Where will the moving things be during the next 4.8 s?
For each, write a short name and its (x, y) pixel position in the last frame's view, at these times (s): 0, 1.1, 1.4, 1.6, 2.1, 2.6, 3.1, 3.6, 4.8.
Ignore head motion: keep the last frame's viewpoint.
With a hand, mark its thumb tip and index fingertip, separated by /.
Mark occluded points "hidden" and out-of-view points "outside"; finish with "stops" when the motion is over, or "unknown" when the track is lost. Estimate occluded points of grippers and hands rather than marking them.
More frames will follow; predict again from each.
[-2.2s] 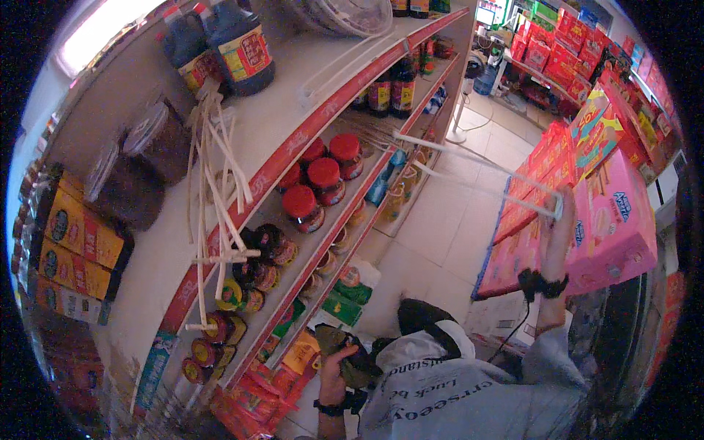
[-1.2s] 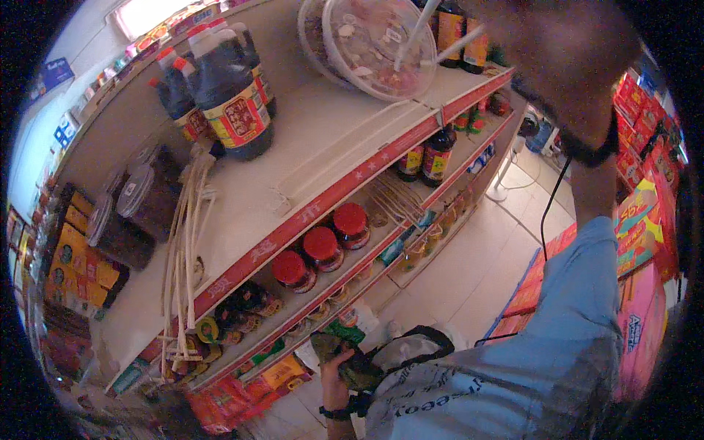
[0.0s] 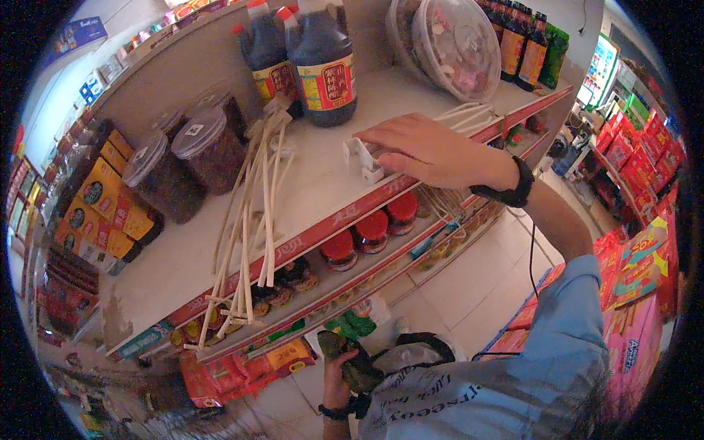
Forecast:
olive green cleaning cloth: (352, 361) (338, 369) (326, 376) (320, 379) (315, 381) (311, 378) (312, 380) (311, 381) (317, 393)
white double-rod display hook: (438, 125) (431, 153) stops
white double-rod display hook: (232, 222) (232, 222) (232, 222) (232, 222) (232, 222) (232, 222) (241, 237) (190, 240) (56, 349)
left hand: (355, 354)/(347, 342) (342, 361)/(335, 351) (330, 370)/(328, 361) (323, 373)/(317, 361) (317, 372)/(314, 366) (316, 367)/(308, 360) (316, 370)/(309, 363) (315, 371)/(308, 364) (316, 388)/(313, 381)
right hand: (386, 163)/(368, 135) (289, 177)/(303, 187) (325, 177)/(321, 150) (324, 125)/(329, 115) (304, 101)/(310, 107) (304, 103)/(299, 116) (295, 97)/(289, 104) (254, 58)/(235, 67) (72, 102)/(66, 95)

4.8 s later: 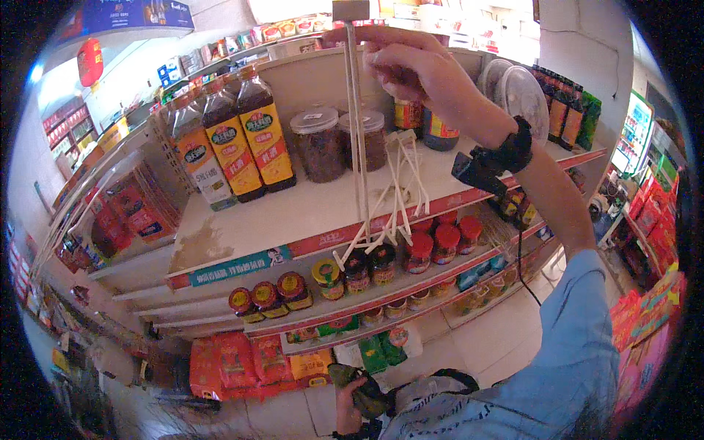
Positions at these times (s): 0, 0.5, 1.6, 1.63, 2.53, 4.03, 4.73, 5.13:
olive green cleaning cloth: (360, 388) (364, 405) (370, 427) (373, 427) (380, 433) (330, 408) (339, 403) (344, 401)
white double-rod display hook: (357, 132) (363, 159) (438, 338) (440, 347) (428, 359) (388, 375) stops
left hand: (361, 383)/(359, 376) (364, 395)/(360, 391) (373, 424)/(368, 415) (377, 426)/(370, 417) (386, 427)/(374, 422) (333, 398)/(326, 389) (341, 393)/(331, 384) (346, 392)/(335, 381)
right hand: (380, 50)/(352, 40) (366, 54)/(317, 31) (463, 331)/(439, 329) (462, 338)/(438, 336) (443, 360)/(424, 356) (400, 385)/(397, 371) (391, 384)/(381, 371) (392, 378)/(383, 371)

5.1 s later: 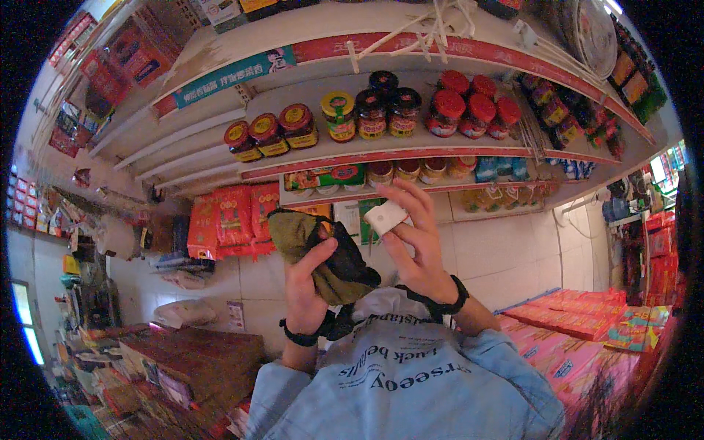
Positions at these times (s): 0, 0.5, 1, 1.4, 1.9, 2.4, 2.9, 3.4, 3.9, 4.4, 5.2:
olive green cleaning cloth: (324, 253) (328, 254) (330, 253) (321, 237) (325, 225) (327, 230) (337, 235) (326, 225) (320, 218) (351, 233) (310, 238)
white double-rod display hook: (380, 228) (384, 228) (390, 229) (394, 231) (376, 225) (370, 219) (373, 208) (371, 223) (364, 221) (379, 236) (366, 219)
left hand: (329, 242)/(320, 225) (335, 243)/(327, 226) (326, 236)/(328, 222) (294, 223)/(308, 207) (328, 236)/(331, 217) (330, 244)/(328, 219) (330, 242)/(333, 224) (331, 232)/(333, 216) (338, 232)/(329, 213) (360, 247)/(352, 219) (298, 241)/(298, 231)
right hand: (386, 235)/(378, 223) (388, 235)/(384, 223) (393, 237)/(385, 223) (394, 240)/(389, 226) (374, 236)/(373, 225) (369, 229)/(370, 218) (372, 213)/(372, 203) (367, 233)/(367, 222) (366, 232)/(366, 220) (365, 235)/(368, 222) (374, 228)/(366, 218)

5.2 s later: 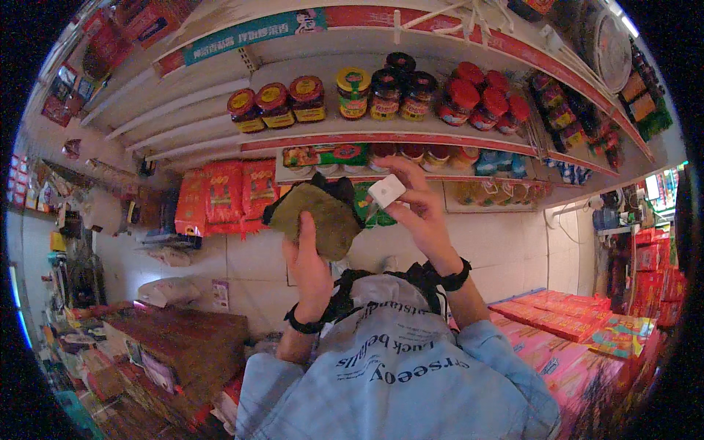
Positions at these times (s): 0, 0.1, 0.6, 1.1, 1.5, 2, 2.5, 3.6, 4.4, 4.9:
olive green cleaning cloth: (317, 214) (315, 210) (316, 205) (324, 205) (323, 207) (318, 214) (313, 221) (331, 208) (322, 186) (322, 189)
white double-rod display hook: (381, 198) (379, 198) (372, 206) (384, 199) (390, 202) (383, 222) (365, 234) (370, 213) (358, 198) (358, 205)
left hand: (305, 218)/(303, 207) (305, 213)/(304, 202) (313, 207)/(305, 193) (322, 205)/(321, 189) (319, 208)/(318, 194) (309, 218)/(312, 203) (316, 237)/(303, 214) (360, 223)/(352, 195) (319, 170)/(308, 156) (323, 176)/(309, 161)
right hand: (388, 208)/(380, 197) (389, 210)/(379, 199) (388, 204)/(367, 196) (380, 216)/(377, 189) (395, 211)/(400, 178) (392, 237)/(391, 199) (382, 259)/(378, 222) (372, 224)/(375, 191) (416, 191)/(388, 218) (388, 232)/(390, 212)

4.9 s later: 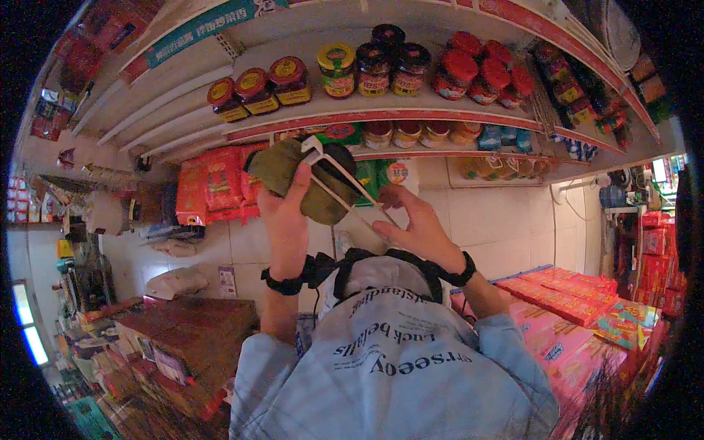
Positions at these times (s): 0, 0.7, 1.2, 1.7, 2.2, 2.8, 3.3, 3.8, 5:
olive green cleaning cloth: (305, 179) (317, 201) (340, 212) (345, 198) (356, 209) (375, 220) (384, 207) (359, 250) (341, 216)
white double-rod display hook: (347, 192) (350, 184) (364, 192) (375, 213) (385, 223) (416, 220) (402, 210) (372, 258) (352, 203)
left hand: (303, 165)/(290, 150) (353, 204)/(336, 187) (362, 224)/(354, 208) (359, 218)/(359, 202) (369, 232)/(369, 210) (391, 239)/(389, 202) (386, 212)/(390, 202) (384, 219)/(396, 226) (323, 189)/(345, 189)
right hand: (381, 218)/(383, 196) (360, 202)/(365, 196) (380, 185)/(375, 198) (381, 204)/(379, 210) (393, 211)/(391, 219) (435, 201)/(428, 204) (422, 193)/(412, 201) (395, 215)/(409, 210) (431, 186)/(434, 178)

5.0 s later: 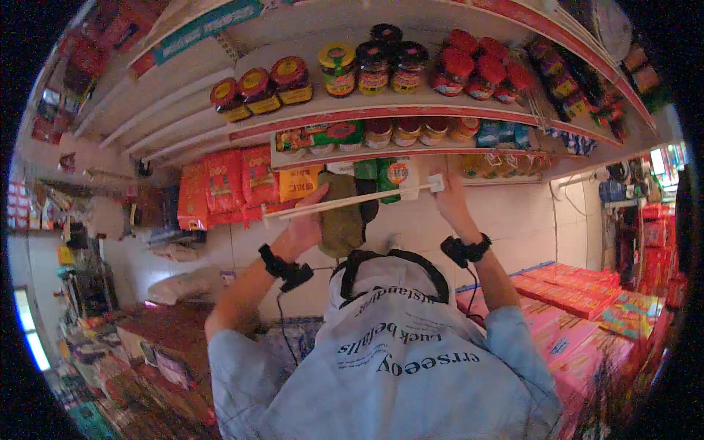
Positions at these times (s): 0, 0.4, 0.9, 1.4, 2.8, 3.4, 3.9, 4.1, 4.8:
olive green cleaning cloth: (344, 211) (366, 218) (368, 222) (370, 222) (376, 227) (354, 225) (325, 228) (327, 229) (380, 227)
white double-rod display hook: (354, 200) (314, 189) (306, 224) (308, 240) (309, 254) (358, 252) (400, 228) (403, 227) (313, 245)
left hand: (326, 184)/(348, 184) (336, 190)/(356, 183) (338, 196)/(360, 186) (346, 198)/(364, 192) (361, 219)/(370, 199) (335, 202)/(352, 206) (294, 194)/(311, 197) (298, 193)/(313, 195) (363, 216)/(367, 197)
right hand: (432, 182)/(435, 173) (401, 182)/(393, 183) (394, 189)/(390, 189) (392, 195)/(387, 207) (397, 213)/(395, 208) (442, 205)/(448, 207) (472, 201)/(471, 192) (475, 199)/(473, 187) (400, 208)/(391, 199)

